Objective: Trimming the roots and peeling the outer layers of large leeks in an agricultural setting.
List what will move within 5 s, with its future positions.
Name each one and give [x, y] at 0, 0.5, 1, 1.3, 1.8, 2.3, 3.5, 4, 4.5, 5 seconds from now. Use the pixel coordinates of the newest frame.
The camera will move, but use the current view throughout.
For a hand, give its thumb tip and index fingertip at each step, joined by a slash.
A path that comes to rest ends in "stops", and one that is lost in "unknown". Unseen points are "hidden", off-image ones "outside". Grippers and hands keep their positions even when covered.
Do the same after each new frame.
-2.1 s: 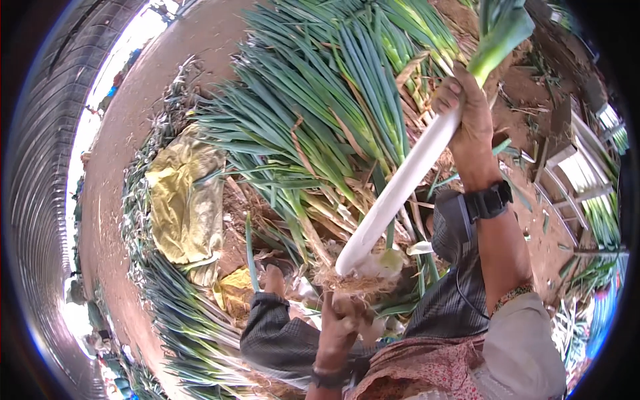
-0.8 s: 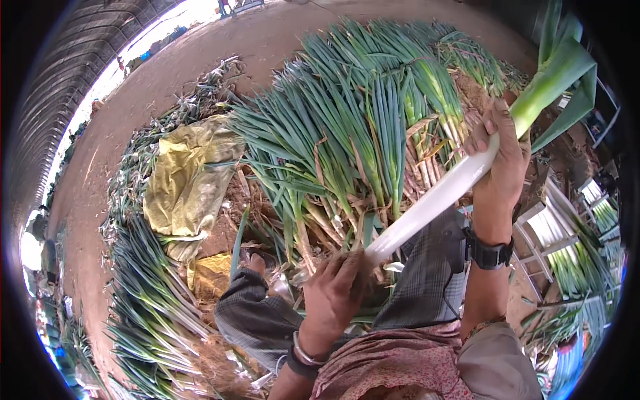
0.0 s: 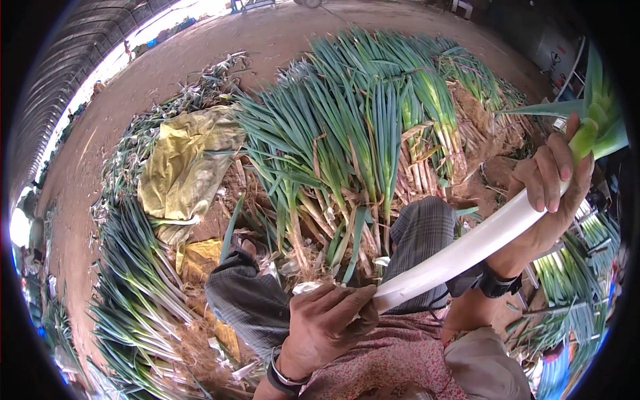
large leek with white stalk: [518, 215] [525, 220] [519, 224] [521, 231] [516, 242] [370, 196] hidden hidden hidden hidden
large leek with thick green leaves: hidden hidden hidden hidden hidden hidden [303, 207] [299, 203] [320, 165] [387, 143]
left hand: [367, 306]/[368, 284] [318, 277]/[321, 267] [371, 326]/[373, 287] [361, 329]/[370, 298] [302, 285]/[314, 282] [334, 303]/[321, 283] [324, 235]/[317, 235] [314, 222]/[321, 228] [347, 195]/[353, 193] [428, 208]/[422, 207]
right hand: [584, 162]/[566, 108] [591, 171]/[550, 97] [590, 180]/[562, 112] [590, 183]/[566, 119] [582, 191]/[576, 128] [392, 122]/[339, 120] [399, 152]/[395, 147] [403, 151]/[397, 143] [368, 156]/[361, 151] [397, 121]/[385, 115]

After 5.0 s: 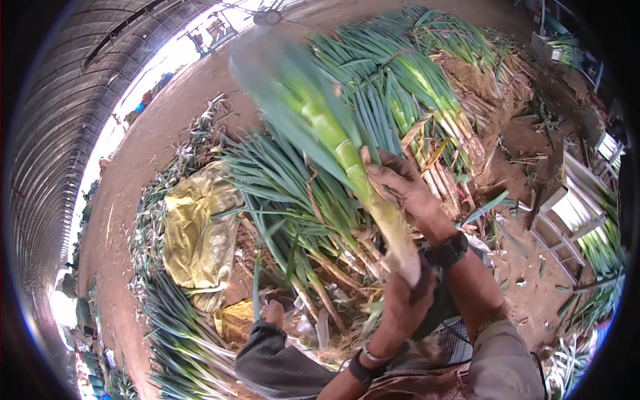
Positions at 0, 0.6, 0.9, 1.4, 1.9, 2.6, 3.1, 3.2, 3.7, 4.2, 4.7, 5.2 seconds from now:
large leek with thick green leaves: [370, 195] [334, 186] [350, 220] [390, 234] [428, 215] [423, 204] [373, 225] [364, 224] [404, 208] [427, 209] [452, 209] [423, 210]
long dark green leek leaf: hidden hidden [304, 134] [298, 161] [332, 259] [365, 325] [365, 325] [365, 325] hidden hidden hidden hidden
left hand: [436, 269]/[430, 267] [359, 253]/[337, 231] [375, 293]/[359, 280] [356, 239]/[354, 229] [324, 324]/[310, 313] [364, 300]/[399, 288] [328, 387]/[343, 385] [307, 393]/[319, 389] [335, 309]/[322, 289] [375, 299]/[375, 283] [317, 331]/[317, 321] [374, 339]/[368, 319]
right hand: [369, 172]/[355, 162] [364, 231]/[365, 217] [400, 176]/[377, 165] [385, 197]/[375, 183] [461, 131]/[451, 125] [424, 144]/[418, 139] [365, 179]/[367, 180] [359, 177]/[358, 184] [400, 158]/[404, 151] [440, 148]/[432, 132] [473, 144]/[458, 131] [443, 147]/[439, 143]

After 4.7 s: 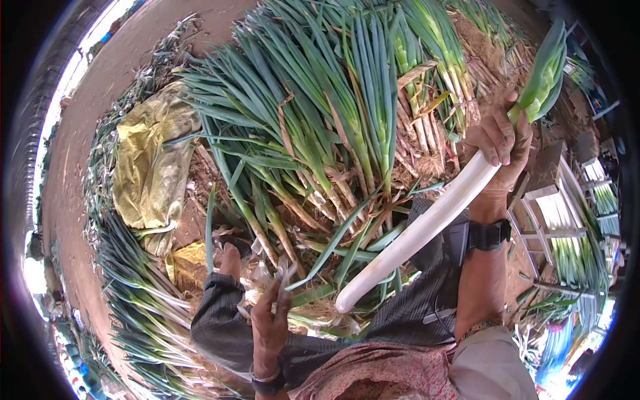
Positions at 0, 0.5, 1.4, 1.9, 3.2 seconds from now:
large leek with thick green leaves: [476, 175] [451, 167] [466, 180] [467, 180] [430, 188]
left hand: [288, 297]/[286, 282] [358, 311]/[352, 287] [389, 313]/[384, 287] [275, 302]/[267, 287] [241, 180]/[255, 173]
right hand: [524, 114]/[515, 94] [484, 102]/[474, 97] [515, 108]/[483, 91] [519, 108]/[492, 90] [480, 114]/[459, 113]

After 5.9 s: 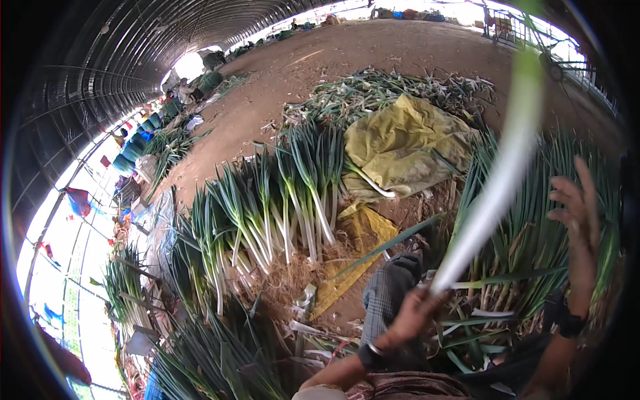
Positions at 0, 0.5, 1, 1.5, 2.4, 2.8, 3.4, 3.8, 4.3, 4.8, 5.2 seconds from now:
large leek with slender stalk: [463, 245] [463, 245] [463, 245] [455, 256] [547, 296] [564, 302] [563, 282] [565, 288] [571, 302] [563, 293] [569, 296]
left hand: [446, 294]/[453, 288] [377, 229]/[365, 210] [446, 261]/[438, 253] [442, 284]/[431, 278] [514, 327]/[518, 312] [536, 289]/[539, 297] [542, 306]/[547, 277] [557, 292]/[548, 285] [499, 297]/[498, 285] [546, 310]/[550, 297] [539, 335]/[548, 322]
right hand: [594, 250]/[597, 208] [570, 252]/[568, 243] [582, 280]/[578, 273] [586, 296]/[584, 290] [553, 285]/[554, 271] [588, 290]/[581, 275] [567, 288]/[573, 278] [566, 287]/[566, 271] [585, 284]/[581, 275] [580, 277]/[577, 269] [581, 280]/[581, 271]

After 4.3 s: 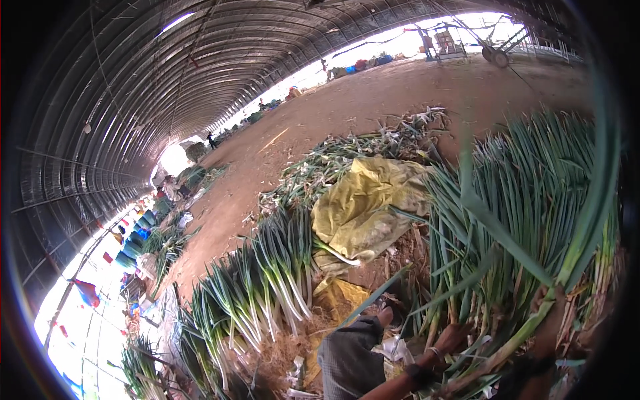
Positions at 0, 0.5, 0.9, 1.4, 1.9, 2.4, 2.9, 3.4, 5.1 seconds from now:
large leek with slender stalk: [540, 315] [522, 313] [533, 312] [546, 325] [556, 314] [567, 308] [568, 313] [551, 313] [553, 313]
left hand: [467, 332]/[464, 320] [513, 333]/[516, 317] [509, 361]/[515, 346] [397, 353]/[410, 339] [396, 347]/[396, 309] [492, 354]/[489, 367] [372, 323]/[371, 319] [512, 307]/[514, 296] [453, 320]/[454, 313]
right hand: [556, 286]/[550, 278] [543, 286]/[540, 277] [551, 283]/[553, 271] [588, 279]/[587, 277] [597, 275]/[595, 269] [602, 281]/[594, 272] [603, 286]/[592, 260] [562, 292]/[540, 282] [562, 288]/[554, 295]

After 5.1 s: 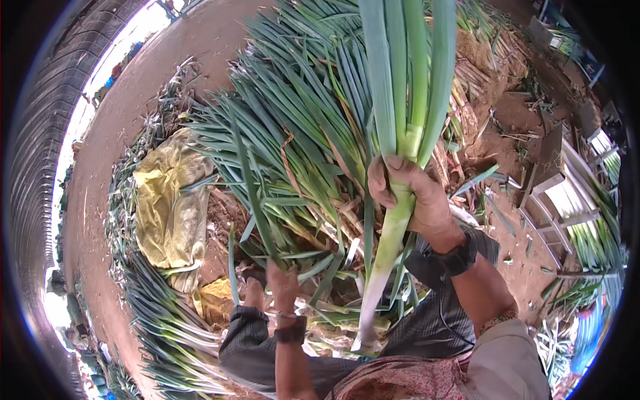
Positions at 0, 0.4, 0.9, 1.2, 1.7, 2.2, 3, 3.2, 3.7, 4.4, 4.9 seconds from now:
large leek with slender stalk: [394, 225] [399, 222] [427, 196] [440, 190] [440, 180] [447, 181] [430, 173] [445, 163] [131, 307] hidden hidden
left hand: [297, 259]/[292, 252] [392, 252]/[381, 241] [193, 370]/[206, 377] [186, 373]/[189, 366] [371, 282]/[367, 253] [281, 342]/[288, 333] [309, 362]/[309, 350] [320, 363]/[304, 334] [212, 374]/[212, 370] [291, 232]/[294, 230] [328, 244]/[333, 246]
right hand: [393, 160]/[385, 174] [403, 145]/[399, 151] [447, 117]/[445, 114] [479, 111]/[479, 110] [485, 110]/[454, 94] [466, 106]/[446, 102] [467, 113]/[450, 106] [462, 99]/[462, 108] [139, 277]/[127, 222] [370, 169]/[365, 157] [424, 158]/[418, 148]

